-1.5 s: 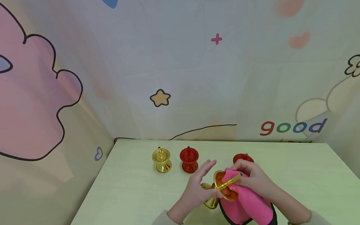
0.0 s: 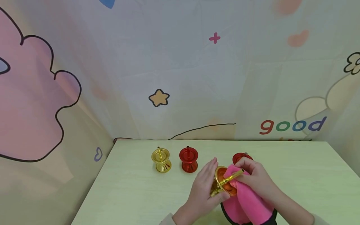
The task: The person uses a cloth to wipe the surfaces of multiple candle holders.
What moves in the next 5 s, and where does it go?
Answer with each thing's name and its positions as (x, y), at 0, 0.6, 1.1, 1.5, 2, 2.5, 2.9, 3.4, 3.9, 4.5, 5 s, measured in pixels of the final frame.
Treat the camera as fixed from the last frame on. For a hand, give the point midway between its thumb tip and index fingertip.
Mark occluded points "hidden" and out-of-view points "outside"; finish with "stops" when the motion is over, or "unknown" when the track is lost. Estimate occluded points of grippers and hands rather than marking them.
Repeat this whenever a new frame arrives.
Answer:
gold candle holder: (221, 184) (221, 186) (218, 177) (221, 187) (220, 180) (219, 185) (220, 182) (220, 191) (212, 185) (207, 172) (207, 173)
pink cloth with black trim: (248, 200) (249, 200) (244, 197) (252, 200) (247, 198) (249, 200) (248, 199) (252, 202) (245, 185) (234, 189) (232, 194)
left hand: (224, 174) (222, 170) (222, 169) (223, 175) (222, 171) (222, 174) (221, 172) (224, 182) (215, 175) (208, 161) (208, 162)
right hand: (230, 166) (229, 168) (228, 165) (228, 170) (228, 165) (228, 169) (230, 167) (226, 174) (235, 161) (229, 166) (225, 174)

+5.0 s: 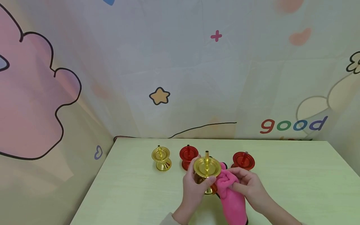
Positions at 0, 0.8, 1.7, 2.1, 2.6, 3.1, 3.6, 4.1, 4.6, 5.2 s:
gold candle holder: (207, 173) (216, 179) (222, 183) (221, 175) (222, 179) (221, 173) (224, 177) (223, 170) (226, 173) (228, 174)
pink cloth with black trim: (232, 194) (239, 197) (244, 195) (241, 191) (246, 196) (242, 190) (246, 194) (244, 189) (248, 192) (251, 192)
left hand: (208, 161) (213, 166) (215, 164) (214, 161) (218, 163) (217, 160) (218, 160) (223, 161) (220, 159) (226, 162)
right hand: (225, 173) (232, 173) (236, 170) (235, 167) (237, 168) (237, 167) (239, 167) (238, 164) (241, 166) (243, 167)

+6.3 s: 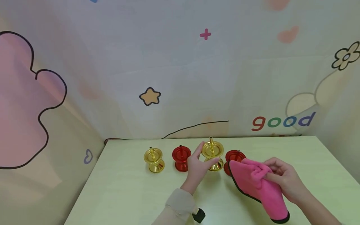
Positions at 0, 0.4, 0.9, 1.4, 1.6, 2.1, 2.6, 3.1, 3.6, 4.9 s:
red candle holder: (235, 161) (235, 161) (235, 161) (235, 161) (235, 161) (235, 161) (235, 161) (237, 162) (238, 162) (247, 173)
pink cloth with black trim: (260, 186) (267, 191) (268, 194) (268, 194) (268, 193) (274, 190) (281, 185) (283, 184) (283, 184) (265, 183)
left hand: (211, 146) (211, 147) (210, 151) (209, 153) (208, 153) (221, 155) (234, 155) (234, 155) (236, 156) (248, 164)
right hand: (258, 165) (265, 169) (267, 172) (267, 172) (268, 172) (273, 169) (282, 163) (283, 162) (283, 162) (257, 158)

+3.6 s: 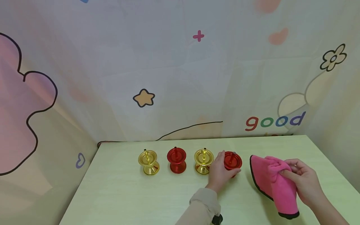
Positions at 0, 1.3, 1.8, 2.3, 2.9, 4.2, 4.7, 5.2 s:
red candle holder: (231, 163) (242, 171) (239, 173) (237, 175) (233, 175) (226, 173) (221, 178) (222, 173)
pink cloth with black trim: (276, 183) (259, 182) (262, 186) (261, 186) (260, 186) (255, 193) (253, 196) (250, 191)
left hand: (231, 156) (242, 164) (244, 168) (240, 172) (235, 172) (232, 172) (230, 173) (228, 172)
right hand: (276, 161) (251, 158) (255, 160) (253, 163) (239, 171) (232, 166) (229, 171) (227, 165)

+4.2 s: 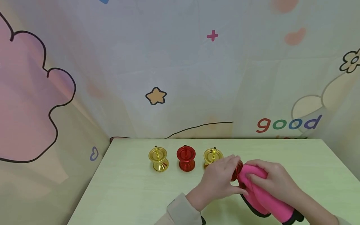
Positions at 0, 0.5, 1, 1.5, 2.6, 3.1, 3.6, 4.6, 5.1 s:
red candle holder: (237, 173) (232, 177) (232, 173) (230, 172) (225, 181) (226, 177) (221, 175) stops
pink cloth with black trim: (265, 194) (264, 198) (261, 193) (259, 191) (258, 197) (254, 193) (264, 183) (252, 189) (252, 193)
left hand: (243, 172) (240, 174) (238, 172) (237, 172) (232, 175) (233, 175) (225, 170) (228, 166) (229, 170)
right hand: (243, 167) (240, 171) (237, 165) (236, 166) (232, 173) (231, 167) (247, 154) (233, 163) (232, 166)

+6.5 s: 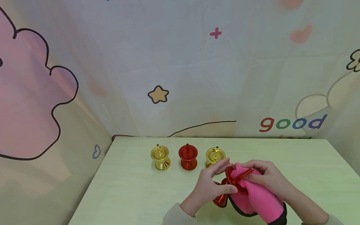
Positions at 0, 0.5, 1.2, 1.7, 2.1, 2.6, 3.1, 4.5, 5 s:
red candle holder: (230, 184) (229, 178) (229, 181) (227, 174) (226, 182) (225, 173) (224, 178) (227, 172) (226, 186)
pink cloth with black trim: (258, 196) (254, 193) (256, 196) (251, 192) (254, 194) (250, 189) (252, 193) (252, 190) (257, 196)
right hand: (238, 166) (238, 164) (238, 164) (236, 161) (235, 164) (234, 160) (232, 164) (235, 160) (233, 170)

